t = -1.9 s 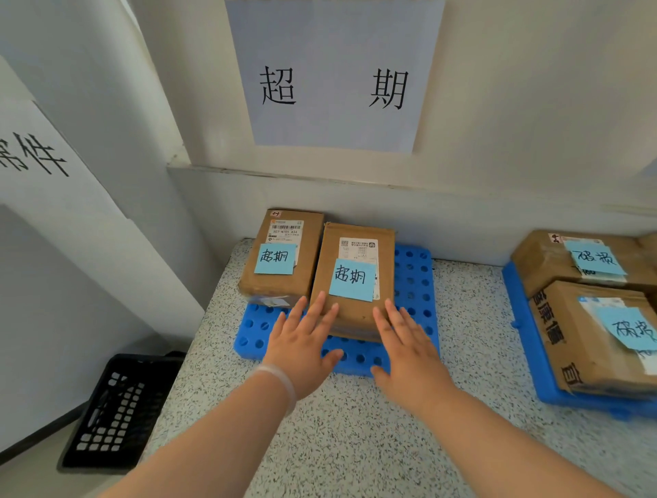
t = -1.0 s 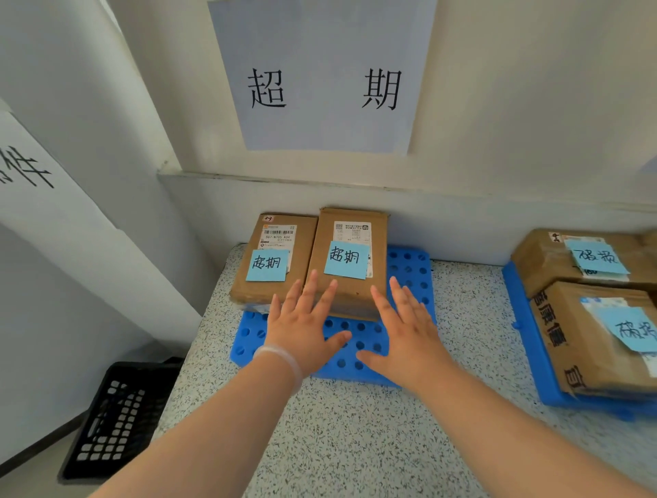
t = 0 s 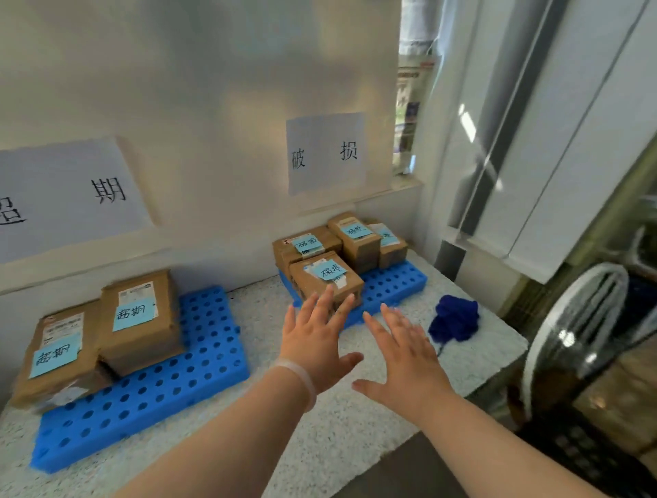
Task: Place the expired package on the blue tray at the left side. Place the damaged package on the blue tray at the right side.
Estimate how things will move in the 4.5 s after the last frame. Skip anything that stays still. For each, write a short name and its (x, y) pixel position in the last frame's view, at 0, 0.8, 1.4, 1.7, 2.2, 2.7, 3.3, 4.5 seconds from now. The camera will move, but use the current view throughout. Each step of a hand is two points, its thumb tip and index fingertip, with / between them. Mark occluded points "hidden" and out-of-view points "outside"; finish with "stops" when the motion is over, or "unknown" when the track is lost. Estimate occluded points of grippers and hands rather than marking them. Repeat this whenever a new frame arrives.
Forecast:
left hand: (364, 347)/(352, 288) outside outside outside outside outside outside outside
right hand: (350, 372)/(369, 304) outside outside outside outside outside outside outside

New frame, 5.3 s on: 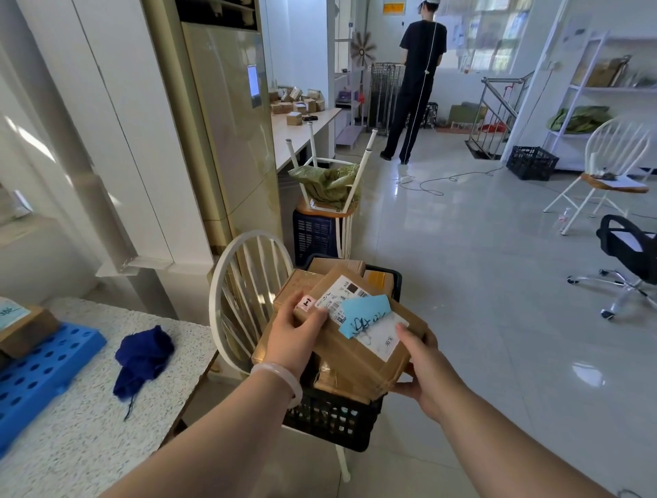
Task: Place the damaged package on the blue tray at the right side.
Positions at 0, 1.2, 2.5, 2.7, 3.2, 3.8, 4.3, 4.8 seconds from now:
brown box with blue 破损 note: (359, 329) (359, 324) outside outside outside outside outside outside
left hand: (325, 308)/(304, 291) (366, 337)/(324, 275) outside outside outside outside outside outside
right hand: (394, 327)/(405, 326) (369, 320)/(373, 313) outside outside outside outside outside outside

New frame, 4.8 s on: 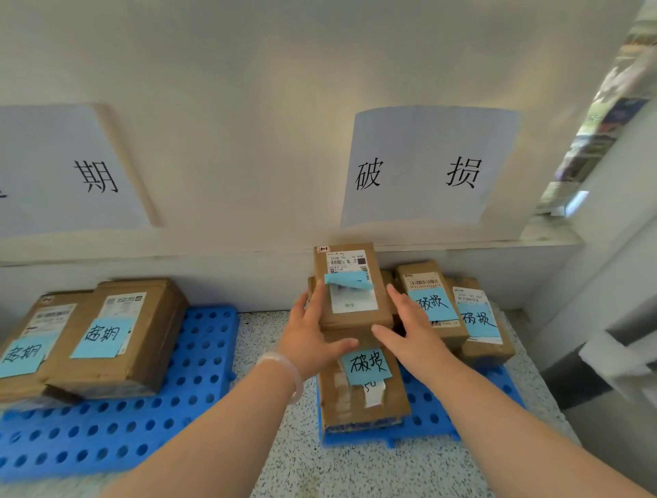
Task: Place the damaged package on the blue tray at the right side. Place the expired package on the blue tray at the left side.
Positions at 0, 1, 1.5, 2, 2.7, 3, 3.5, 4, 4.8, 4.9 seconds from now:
brown box with blue 破损 note: (351, 289) (341, 406) hidden hidden hidden hidden hidden hidden hidden hidden
left hand: (357, 339)/(321, 277) outside unknown
right hand: (369, 323)/(389, 281) outside unknown

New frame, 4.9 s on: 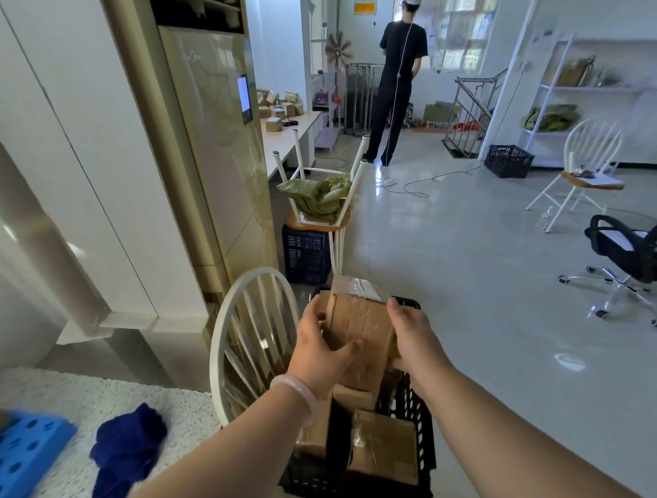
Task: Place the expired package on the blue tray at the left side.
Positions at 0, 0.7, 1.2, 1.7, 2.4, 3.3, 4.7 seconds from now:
red-printed brown box with blue 超期 note: (360, 334) (365, 311) (368, 314) (377, 310) (356, 307) (374, 315) (155, 421)
left hand: (362, 341)/(326, 297) (362, 310)/(334, 305) (357, 315)/(326, 304) (338, 321)/(327, 290) (382, 344)/(321, 298) (407, 367)/(338, 307) (132, 483)/(74, 427)
right hand: (390, 295)/(388, 309) (374, 322)/(393, 291) (382, 326)/(406, 301) (380, 334)/(404, 309) (387, 332)/(405, 303) (402, 338)/(396, 316) (164, 448)/(156, 388)

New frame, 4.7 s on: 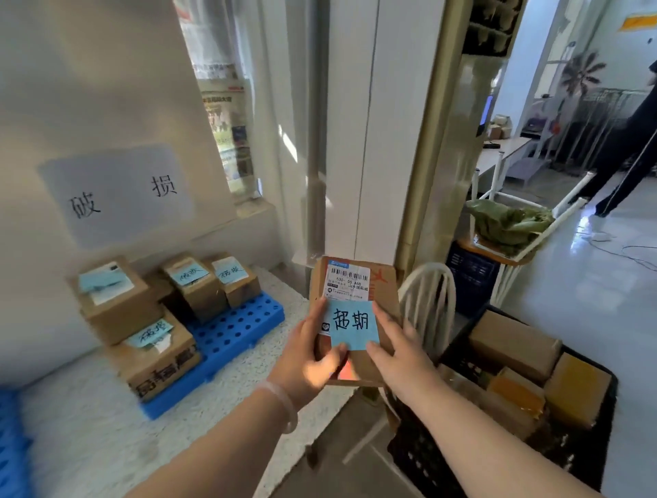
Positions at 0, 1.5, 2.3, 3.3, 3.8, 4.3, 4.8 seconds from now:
red-printed brown box with blue 超期 note: (354, 321) outside outside outside outside outside outside
left hand: (349, 342)/(328, 294) outside outside outside outside outside outside
right hand: (366, 335)/(371, 297) outside outside outside outside outside outside/(2, 432)

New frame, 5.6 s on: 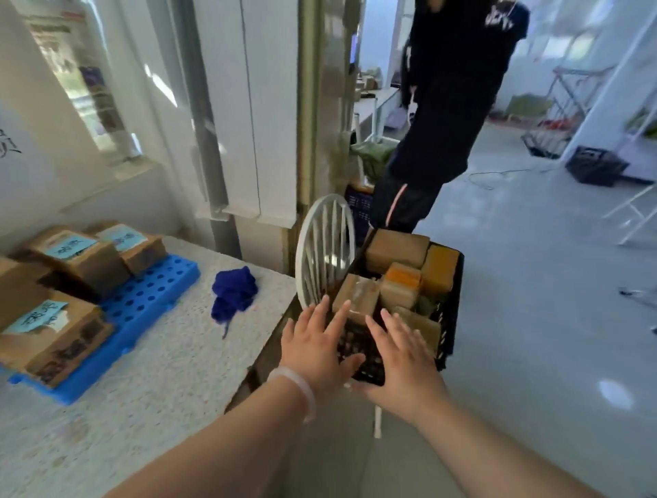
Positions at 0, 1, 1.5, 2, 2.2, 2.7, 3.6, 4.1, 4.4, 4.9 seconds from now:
orange-taped box with blue 超期 note: (401, 284) (401, 284) (408, 281) (416, 270) (424, 257) (424, 236) (427, 218) (421, 220) (414, 220) (423, 236)
left hand: (362, 350)/(348, 294) (395, 291)/(393, 262) (412, 281)/(406, 260) (432, 272)/(413, 248) (439, 253)/(417, 229) (438, 228)/(409, 206) (429, 215)/(397, 209) (413, 209)/(389, 198) (418, 204)/(379, 187) (424, 207)/(417, 184)
right hand: (345, 374)/(370, 306) (395, 301)/(425, 281) (414, 280)/(437, 277) (433, 259)/(429, 261) (443, 242)/(440, 250) (439, 221)/(442, 222) (434, 208)/(452, 207) (449, 212)/(469, 214) (444, 221)/(440, 227) (436, 228)/(430, 225)

